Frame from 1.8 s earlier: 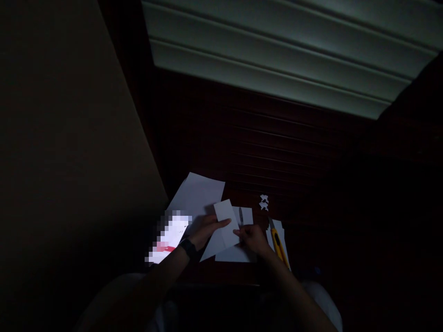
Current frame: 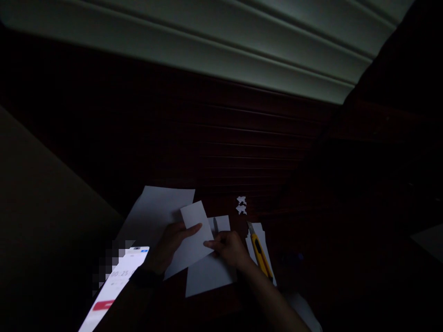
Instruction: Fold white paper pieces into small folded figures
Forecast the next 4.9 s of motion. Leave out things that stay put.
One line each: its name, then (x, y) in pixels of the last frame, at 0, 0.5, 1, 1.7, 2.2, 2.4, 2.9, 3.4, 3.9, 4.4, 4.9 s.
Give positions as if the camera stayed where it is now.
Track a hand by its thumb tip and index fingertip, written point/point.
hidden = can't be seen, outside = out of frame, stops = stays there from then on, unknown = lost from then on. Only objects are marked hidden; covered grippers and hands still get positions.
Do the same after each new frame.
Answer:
folded white paper: (194, 239) (191, 243) (202, 240) (206, 243) (207, 243) (208, 246) (208, 247) (205, 250) (206, 249) (202, 260) (199, 265)
left hand: (201, 226)/(203, 228) (194, 229)/(199, 231) (207, 241)/(211, 241) (208, 255)/(209, 252) (211, 250)/(209, 253) (212, 254)/(210, 258) (212, 250)/(200, 257) (210, 248)/(204, 255) (210, 251)/(204, 259) (210, 251)/(211, 254) (205, 238)/(206, 236)
right hand: (208, 243)/(213, 251) (203, 253)/(212, 263) (211, 248)/(217, 250) (212, 241)/(219, 246) (215, 240)/(222, 242) (216, 239)/(223, 242) (215, 240)/(225, 241) (217, 241)/(222, 244) (225, 228)/(220, 229) (227, 223)/(223, 232) (208, 247)/(211, 251)

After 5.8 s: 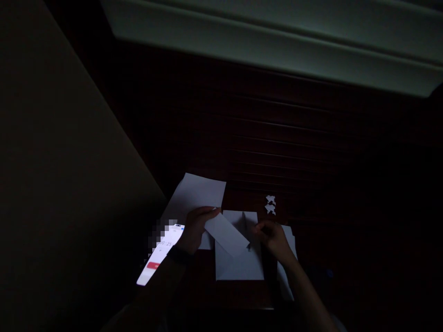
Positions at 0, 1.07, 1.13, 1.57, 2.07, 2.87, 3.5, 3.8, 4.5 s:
folded white paper: hidden (221, 229) (223, 230) (240, 235) (238, 248) (251, 249) (259, 235) (245, 238) (233, 247)
right hand: (254, 231)/(253, 235) (250, 243)/(247, 249) (253, 235)/(250, 232) (250, 229)/(254, 221) (248, 235)/(250, 228) (258, 227)/(260, 230) (270, 220)/(270, 221) unknown

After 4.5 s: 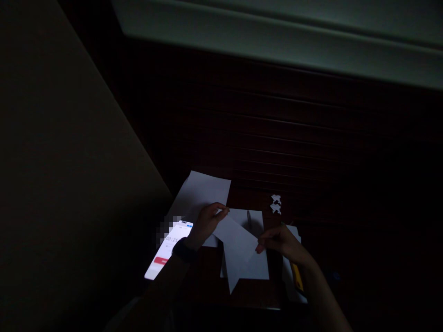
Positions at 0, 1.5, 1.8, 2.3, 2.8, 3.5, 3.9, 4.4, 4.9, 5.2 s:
folded white paper: (237, 244) (244, 252) (254, 252) (259, 235) (247, 253) (235, 243) (241, 234) (250, 234) (245, 244) (232, 279)
left hand: (228, 210)/(228, 211) (242, 242)/(245, 243) (238, 238)/(240, 239) (228, 208)/(233, 213) (241, 224)/(242, 227) (229, 212)/(229, 217) (227, 208)/(228, 212) (228, 212)/(227, 218) (232, 247)/(238, 241) (225, 279)/(230, 272)
right hand: (263, 240)/(260, 247) (254, 236)/(253, 238) (261, 233)/(261, 235) (273, 221)/(271, 222) (254, 233)/(251, 234) (261, 237)/(260, 246) (265, 220)/(258, 227) (268, 221)/(268, 225) (271, 240)/(265, 242) (266, 273)/(260, 272)

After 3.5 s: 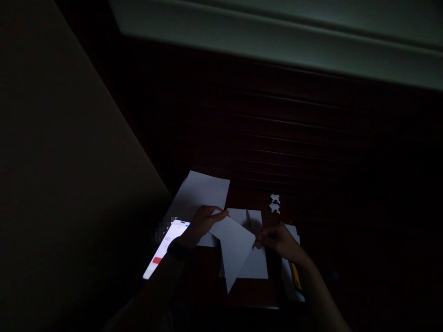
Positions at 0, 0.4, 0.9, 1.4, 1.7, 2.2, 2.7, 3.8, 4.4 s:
folded white paper: (234, 243) (239, 234) (248, 233) (244, 243) (231, 278) (220, 266) (221, 268) (226, 261) (234, 274)
yellow utility knife: (295, 272) (295, 272) (295, 272) (295, 272) (295, 272) (290, 249) (293, 247) (263, 229) (295, 242)
pen: (248, 220) (248, 220) (248, 220) (248, 220) (248, 220) (248, 220) (248, 220) (253, 236) hidden
left hand: (227, 212)/(227, 217) (225, 207)/(226, 212) (227, 212)/(226, 217) (231, 247)/(236, 240) (223, 278)/(229, 271) (215, 266)/(219, 248) (225, 294)/(227, 253) (213, 269)/(220, 257) (228, 269)/(236, 262)
right hand: (260, 237)/(258, 245) (264, 219)/(257, 227) (267, 220)/(266, 225) (270, 239)/(264, 241) (264, 272)/(258, 271) (288, 256)/(297, 255) (292, 255)/(294, 251) (263, 240)/(266, 239) (286, 248)/(291, 247)

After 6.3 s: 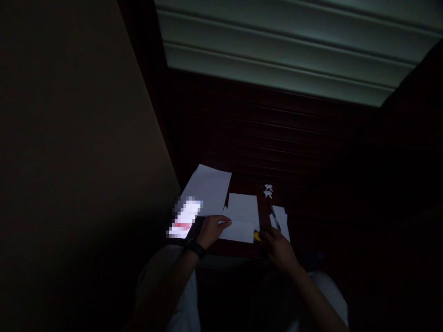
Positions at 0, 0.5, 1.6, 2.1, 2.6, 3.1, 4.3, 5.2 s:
folded white paper: (239, 230) (243, 234) (243, 244) (239, 215) (235, 214) (236, 220) (234, 221) (226, 212)
yellow utility knife: (258, 236) (262, 239) (265, 257) (256, 223) (249, 219) (250, 228) (247, 231) (247, 235)
left hand: (231, 222)/(232, 222) (237, 221)/(238, 222) (235, 230)/(235, 229) (231, 205)/(231, 206) (243, 215)/(246, 207) (244, 219)/(246, 209) (245, 221)/(246, 209) (233, 211)/(236, 199)
right hand: (265, 243)/(260, 233) (265, 242)/(260, 234) (268, 261)/(256, 254) (264, 229)/(258, 219) (254, 226)/(250, 217) (256, 235)/(252, 226) (255, 237)/(249, 229) (255, 241)/(250, 234)

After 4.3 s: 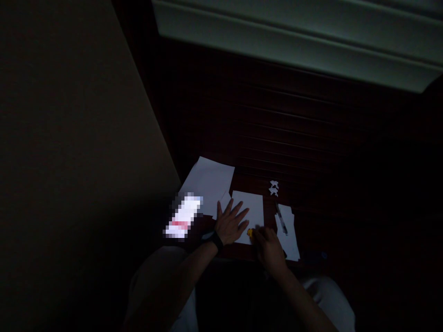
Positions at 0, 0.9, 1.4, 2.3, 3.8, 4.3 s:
folded white paper: (237, 222) (228, 212) (232, 227) hidden hidden (230, 225)
yellow utility knife: (251, 233) (251, 237) (251, 237) (248, 240) (243, 238) (245, 246)
left hand: (248, 222)/(250, 209) (236, 211)/(240, 198) (237, 217)/(240, 205) unknown
right hand: (259, 240)/(253, 230) (259, 245)/(253, 236) (258, 244)/(253, 235) (255, 246)/(250, 236) (251, 244)/(247, 242) (256, 253)/(247, 243)

